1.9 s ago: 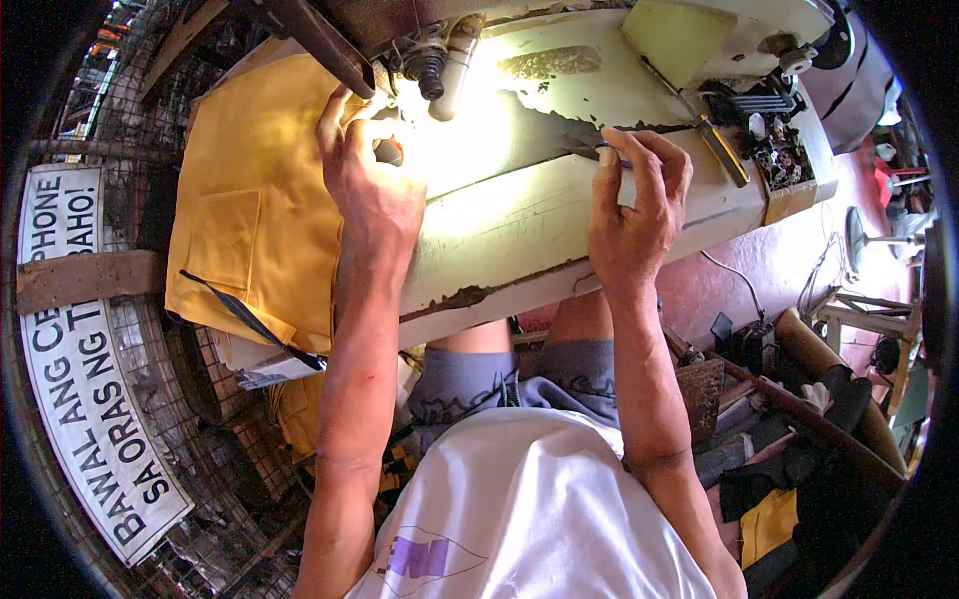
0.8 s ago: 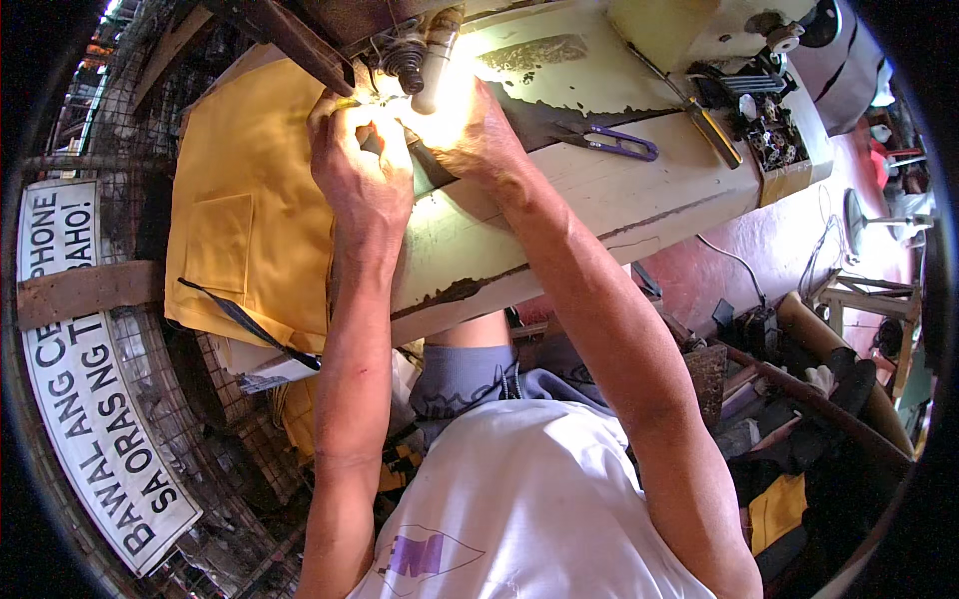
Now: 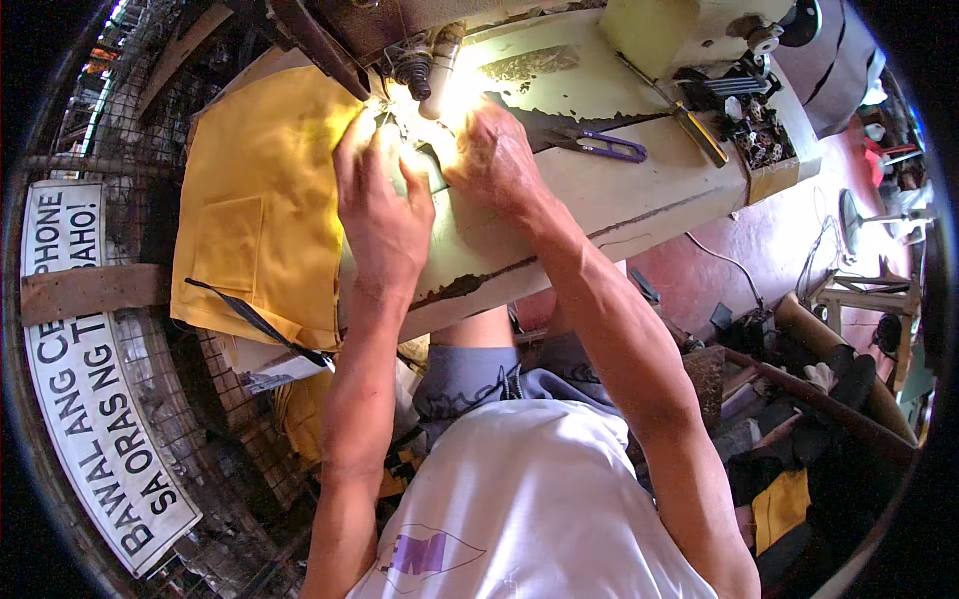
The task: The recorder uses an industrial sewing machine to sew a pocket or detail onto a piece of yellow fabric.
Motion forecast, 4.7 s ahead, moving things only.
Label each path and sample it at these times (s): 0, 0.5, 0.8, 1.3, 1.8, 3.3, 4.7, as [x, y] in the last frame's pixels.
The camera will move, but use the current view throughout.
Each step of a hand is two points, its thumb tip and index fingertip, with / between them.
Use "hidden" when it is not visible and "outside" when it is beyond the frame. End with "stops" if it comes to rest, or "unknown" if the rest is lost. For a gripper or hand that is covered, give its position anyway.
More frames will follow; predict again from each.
left hand: [403, 153]/[394, 122] [392, 173]/[366, 125] [389, 172]/[363, 123] [456, 204]/[464, 158] [425, 209]/[420, 194] [395, 135]/[376, 140] [400, 134]/[386, 135]
right hand: [439, 160]/[456, 140] [431, 132]/[444, 112] [387, 127]/[412, 120] [480, 207]/[488, 193] [449, 201]/[457, 196] unknown

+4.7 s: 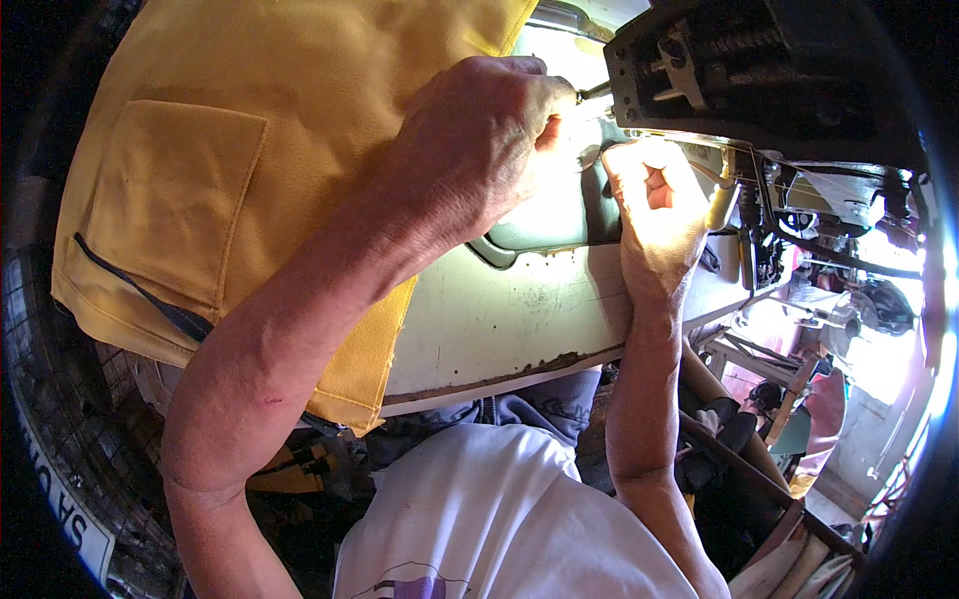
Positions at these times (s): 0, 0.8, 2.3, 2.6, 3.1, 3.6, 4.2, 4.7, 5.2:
yellow fabric panel with pocket: [270, 142] [270, 142] [270, 142] [270, 142] [270, 142] [270, 142] [270, 142] [270, 142] [279, 191]
black sewing machine handwheel: hidden hidden [840, 202] [847, 201] [840, 189] [865, 216] stops
left hand: [545, 132]/[532, 124] [545, 128]/[534, 124] [542, 250]/[544, 237] [519, 211]/[511, 211] [538, 235]/[541, 219] [568, 310]/[593, 294] [533, 216]/[549, 221] [420, 122]/[400, 119] [432, 68]/[453, 12]
right hand: [616, 162]/[623, 152] [603, 162]/[614, 155] [865, 166]/[873, 147] [822, 220]/[824, 211] [847, 197]/[855, 186] [797, 225]/[809, 207] [571, 277]/[564, 265] [548, 216]/[560, 154] [432, 391]/[391, 340]

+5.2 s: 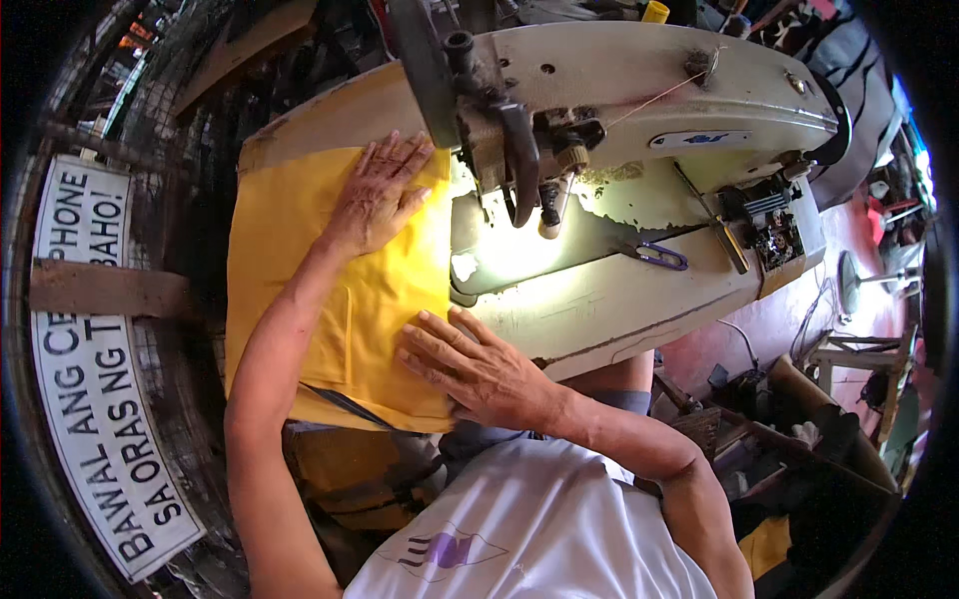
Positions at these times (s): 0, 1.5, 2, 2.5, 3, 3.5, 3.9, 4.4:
yellow fabric panel with pocket: [352, 285] [426, 355] [415, 338] [418, 344] [406, 320] [387, 295] stops
left hand: [423, 197]/[425, 155] [468, 239]/[472, 194] [466, 225]/[474, 189] [460, 239]/[471, 190] [480, 259]/[483, 229] [469, 233]/[474, 197] [486, 259]/[479, 208] [480, 343]/[477, 291]
right hand: [454, 398]/[408, 353] [559, 422]/[525, 394] [541, 409]/[506, 380] [539, 408]/[504, 379] [534, 393]/[503, 358] [522, 364]/[497, 326] [517, 348]/[493, 310] [583, 388]/[585, 344]

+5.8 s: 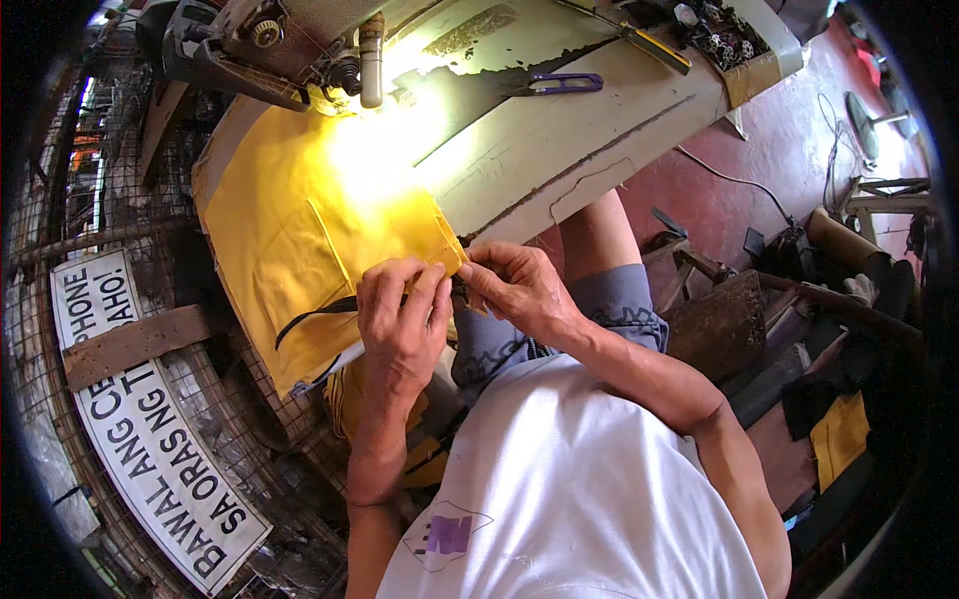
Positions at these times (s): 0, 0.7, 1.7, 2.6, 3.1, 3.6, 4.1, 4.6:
yellow fabric panel with pocket: [322, 232] [324, 234] [307, 234] [302, 230] [300, 225] [291, 221] [292, 215] [281, 200]
left hand: [439, 284]/[438, 263] [444, 279]/[453, 263] [433, 276]/[427, 252] [403, 286]/[404, 251] [405, 284]/[403, 253] [400, 220]/[392, 181] [409, 209]/[392, 178] [402, 208]/[391, 175]
right hand: [463, 267]/[455, 272] [467, 273]/[461, 278] [483, 281]/[460, 258] [468, 289]/[445, 269] [467, 289]/[453, 271] [472, 289]/[449, 272] [468, 285]/[449, 272] [461, 258]/[439, 242]

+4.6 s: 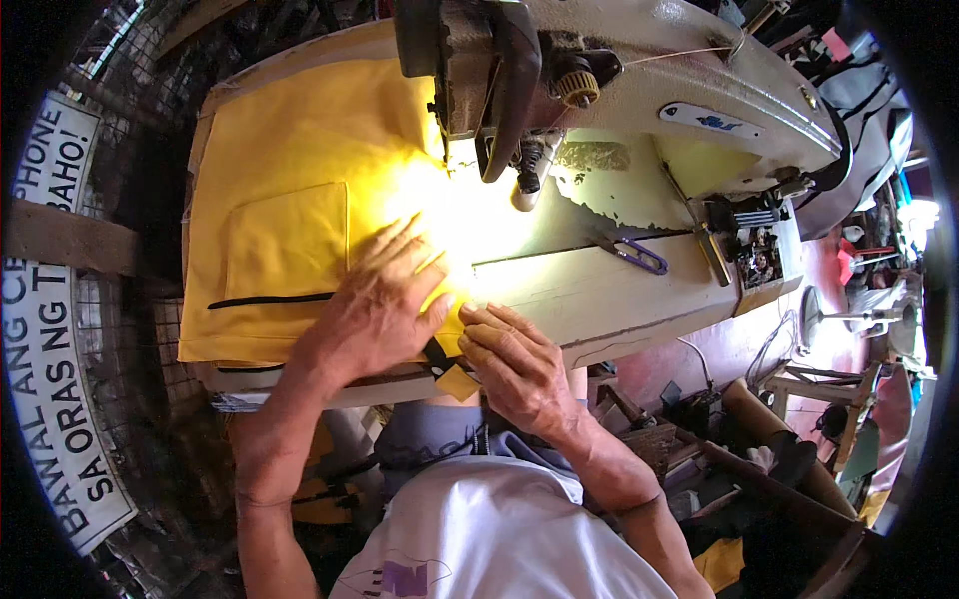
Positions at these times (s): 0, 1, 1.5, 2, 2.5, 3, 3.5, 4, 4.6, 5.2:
yellow fabric panel with pocket: [315, 207] [318, 185] [316, 152] stops
left hand: [445, 294]/[448, 253] [442, 279]/[447, 248] [443, 231]/[452, 200] [441, 256]/[455, 237] [440, 247]/[454, 232] stops
right hand: [480, 368]/[470, 347] [482, 323]/[474, 298] [478, 264]/[470, 249] [497, 246]/[476, 218] [491, 265]/[479, 242] [489, 270]/[483, 251] [491, 275]/[478, 249] [494, 268]/[478, 233] [493, 271]/[476, 238] [497, 265]/[487, 237]

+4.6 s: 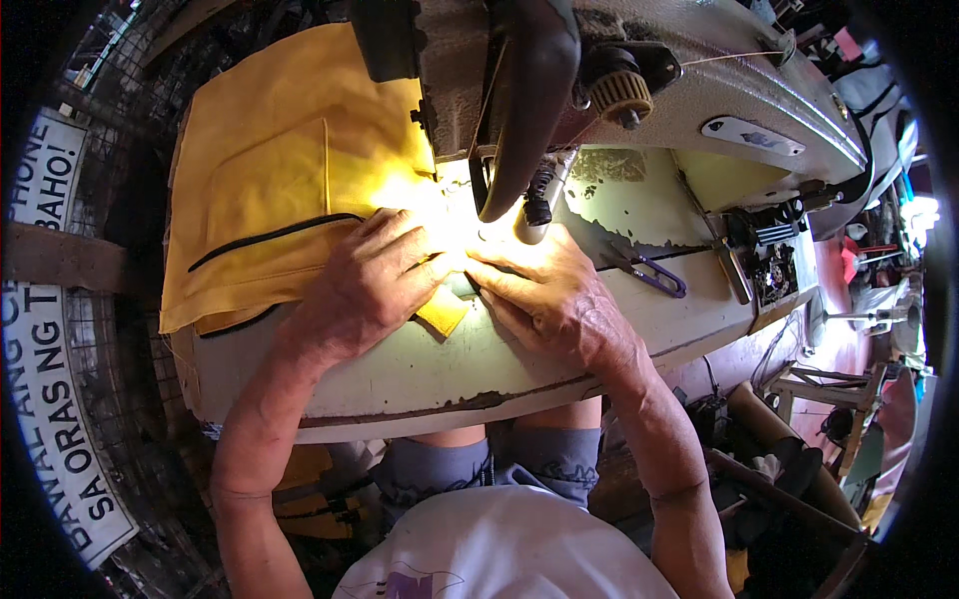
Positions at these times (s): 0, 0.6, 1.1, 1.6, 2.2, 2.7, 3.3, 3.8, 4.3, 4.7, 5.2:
yellow fabric panel with pocket: [295, 172] [291, 174] [290, 172] [292, 135] [284, 127] [287, 125] [288, 132] [289, 134] [287, 133] [274, 129] [228, 193]
left hand: [437, 279]/[450, 255] [435, 278]/[455, 252] [428, 274]/[447, 248] [418, 250]/[434, 227] [424, 228]/[434, 211] [423, 208]/[436, 196] [428, 222]/[442, 213] [429, 217]/[439, 204] [425, 213]/[436, 195] [431, 187]/[436, 164] [393, 191]/[401, 147]
right hand: [494, 299]/[475, 262] [500, 292]/[487, 262] [501, 300]/[476, 261] [497, 273]/[493, 254] [528, 269]/[532, 243] [729, 257]/[768, 232] [735, 259]/[753, 236] [730, 254]/[779, 234] [731, 258]/[757, 233] [819, 238]/[851, 225] [847, 124]/[844, 103]

